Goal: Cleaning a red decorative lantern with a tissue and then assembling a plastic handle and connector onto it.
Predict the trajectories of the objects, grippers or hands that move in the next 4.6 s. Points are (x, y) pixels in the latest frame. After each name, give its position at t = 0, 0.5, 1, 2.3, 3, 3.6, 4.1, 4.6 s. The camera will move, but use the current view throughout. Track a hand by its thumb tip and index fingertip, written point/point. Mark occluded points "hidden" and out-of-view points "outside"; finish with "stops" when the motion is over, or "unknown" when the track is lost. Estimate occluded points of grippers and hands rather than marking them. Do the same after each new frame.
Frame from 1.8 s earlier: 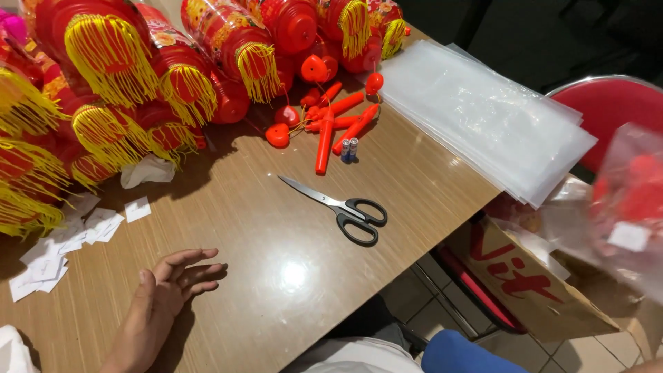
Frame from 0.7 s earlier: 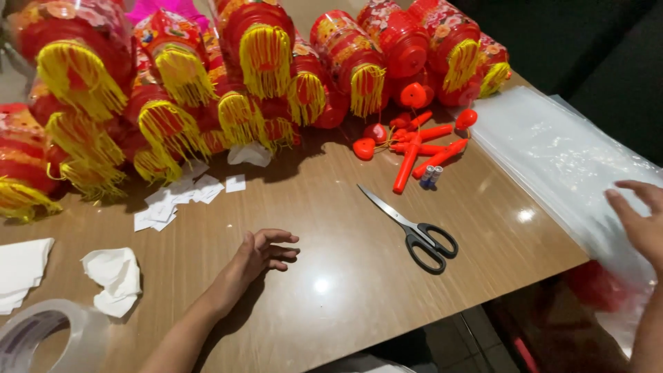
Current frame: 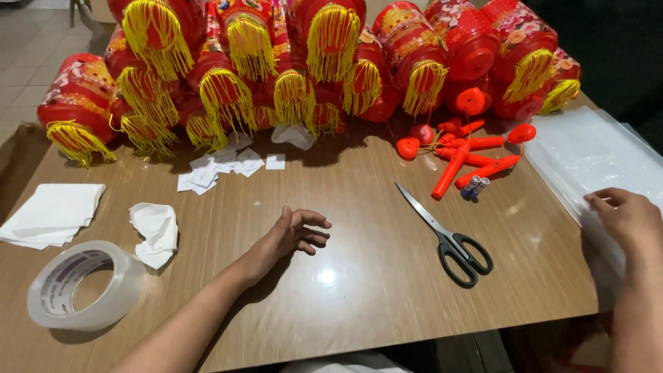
red lantern with yellow tassel: (329, 21) (329, 21) (329, 21) (329, 21) (329, 21) (329, 21) (329, 21) (297, 1)
clear plastic bag: (601, 176) (564, 170) (483, 156) (315, 256) (293, 244) (309, 231) (301, 238) (301, 238)
left hand: (285, 209)/(327, 224) (278, 206)/(323, 222) (181, 184)/(239, 178) (297, 268)/(293, 246) (289, 255)/(283, 222) (305, 245)/(296, 218) (300, 230)/(299, 212) (293, 231)/(293, 215)

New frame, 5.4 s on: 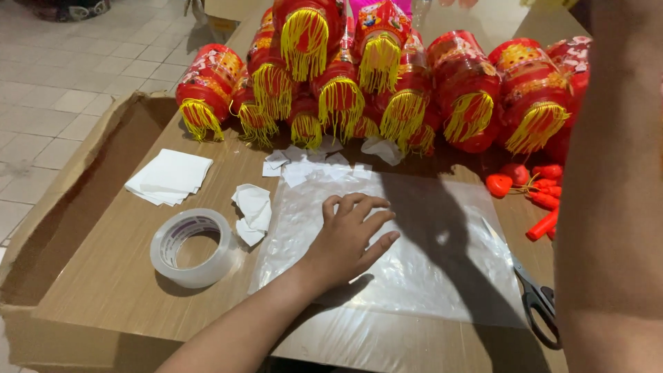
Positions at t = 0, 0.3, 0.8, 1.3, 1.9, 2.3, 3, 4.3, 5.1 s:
red lantern with yellow tassel: hidden hidden (504, 175) (509, 206) (440, 230) (433, 231) (444, 227) (445, 259) (431, 230)
red plastic handle with connector: hidden hidden (409, 240) (369, 259) (360, 261) (381, 247) stops
crumpled white tissue: (252, 212) (252, 212) (252, 212) (252, 212) (252, 212) (252, 212) hidden (440, 204) (422, 191)
left hand: (395, 235)/(391, 218) (384, 215)/(365, 177) (380, 216)/(363, 186) (366, 201)/(363, 202) (366, 227)/(355, 204) (318, 205)/(307, 186) (270, 197)/(270, 192) (423, 224)/(436, 211) (415, 216)/(426, 203)

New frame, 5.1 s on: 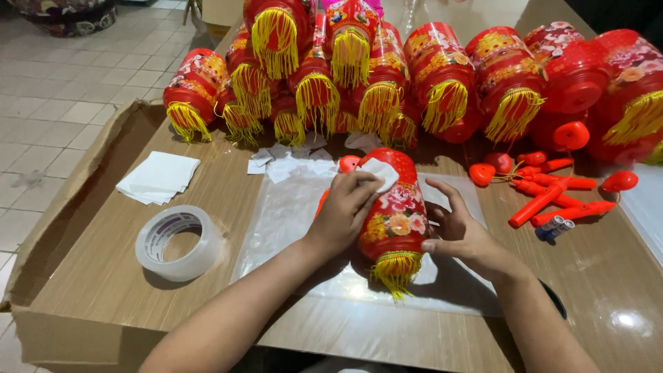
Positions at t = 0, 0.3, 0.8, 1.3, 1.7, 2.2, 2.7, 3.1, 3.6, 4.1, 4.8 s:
red lantern with yellow tassel: (392, 212) (391, 219) (387, 214) (383, 219) (391, 211) (381, 212) (376, 216) (382, 207) (384, 207) (376, 215) (375, 215)
crumpled white tissue: (378, 174) (406, 207) (423, 224) (360, 160) (404, 206) (406, 212) (348, 155) (405, 206) (381, 179) (351, 156) (349, 154)
left hand: (376, 200)/(386, 187) (395, 227)/(404, 217) (408, 247)/(420, 234) (357, 183)/(364, 173) (393, 231)/(403, 217) (393, 238)/(404, 225) (346, 174)/(353, 166) (392, 229)/(402, 218) (374, 205)/(382, 195) (352, 179)/(358, 167) (346, 173)/(353, 163)
right hand: (420, 247)/(426, 180) (413, 262)/(412, 187) (414, 258)/(420, 190) (402, 274)/(405, 192) (409, 266)/(421, 196) (401, 267)/(417, 195) (396, 269)/(407, 206) (399, 259)/(418, 198) (387, 269)/(409, 194) (385, 277)/(401, 200) (385, 274)/(404, 197)

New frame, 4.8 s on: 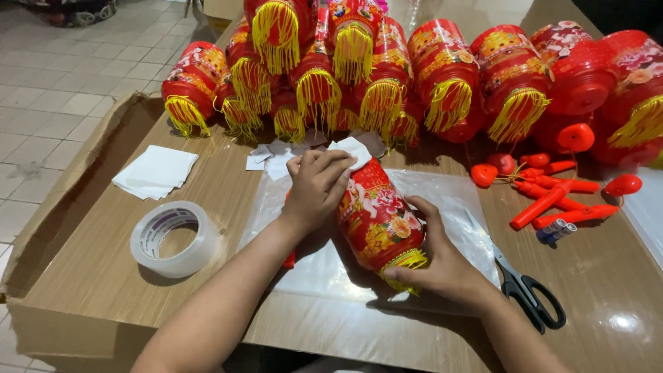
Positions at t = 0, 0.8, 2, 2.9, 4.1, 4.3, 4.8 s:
red lantern with yellow tassel: (376, 216) (379, 214) (381, 205) (375, 218) (381, 203) (380, 208) (380, 210)
crumpled white tissue: (351, 152) (349, 152) (404, 208) (352, 157) (409, 212) (377, 178) (364, 166)
left hand: (348, 172)/(355, 162) (350, 176)/(354, 165) (392, 230)/(402, 218) (351, 178)/(356, 169) (397, 236)/(409, 221) (372, 202)/(380, 189) (364, 192)/(370, 182)
right hand: (384, 277)/(406, 198) (384, 276)/(405, 198) (391, 261)/(417, 197) (386, 277)/(404, 203) (396, 260)/(417, 199) (386, 267)/(408, 202) (393, 261)/(412, 201)

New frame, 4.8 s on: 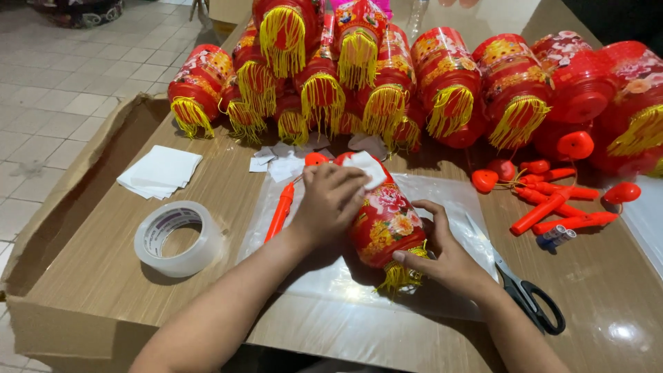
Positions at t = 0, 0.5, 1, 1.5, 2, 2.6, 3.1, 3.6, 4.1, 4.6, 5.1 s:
red lantern with yellow tassel: (380, 212) (379, 215) (382, 214) (383, 208) (376, 214) (377, 217) (382, 208) (380, 213) (371, 221) (375, 224) (390, 254)
crumpled white tissue: (365, 169) (352, 155) (369, 171) (377, 177) (347, 152) (351, 157) (408, 212) (380, 186) (352, 160) (361, 168) (372, 181)
left hand: (364, 195)/(370, 185) (349, 179)/(356, 169) (363, 198)/(372, 185) (371, 205)/(381, 191) (348, 176)/(355, 160) (350, 177)/(357, 165) (393, 236)/(408, 220) (372, 211)/(382, 196) (350, 181)/(357, 171) (356, 187)/(363, 178) (364, 193)/(371, 186)
right hand: (393, 263)/(412, 205) (386, 272)/(408, 203) (387, 268)/(412, 200) (396, 254)/(418, 204) (389, 266)/(410, 208) (385, 278)/(407, 213) (393, 260)/(416, 202) (383, 272)/(415, 206) (377, 287)/(400, 215) (380, 287)/(405, 210) (408, 241)/(406, 221)

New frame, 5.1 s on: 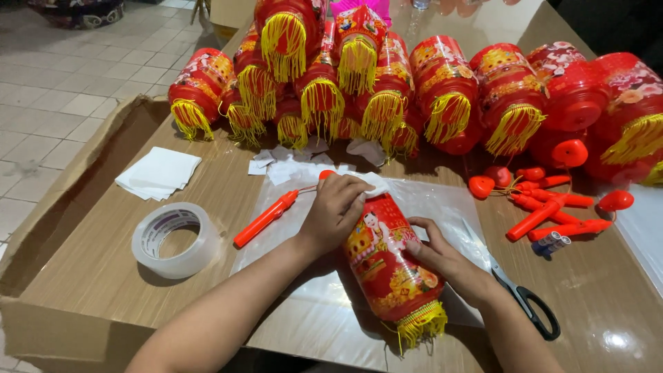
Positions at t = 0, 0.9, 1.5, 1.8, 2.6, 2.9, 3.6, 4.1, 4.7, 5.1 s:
red lantern with yellow tassel: (387, 257) (387, 229) (395, 240) (402, 218) (395, 229) (382, 232) (405, 219) (410, 217) (401, 263) (432, 206)
crumpled white tissue: (371, 184) (353, 161) (330, 213) (339, 204) (363, 173) (339, 182) (374, 179) (352, 162) (356, 196) (358, 217)
left hand: (362, 196)/(370, 189) (341, 171)/(358, 172) (344, 175)/(341, 200) (350, 171)/(359, 172) (364, 199)/(367, 189) (339, 183)/(341, 190) (363, 205)/(368, 194) (350, 182)/(356, 173) (375, 196)/(381, 186) (365, 198)/(369, 197)
right hand: (406, 244)/(404, 225) (414, 267)/(417, 204) (445, 254)/(422, 209) (424, 261)/(442, 193) (398, 279)/(413, 213) (392, 287)/(404, 219) (407, 266)/(431, 199) (431, 251)/(448, 192) (464, 230)/(428, 223) (478, 217)/(447, 202)

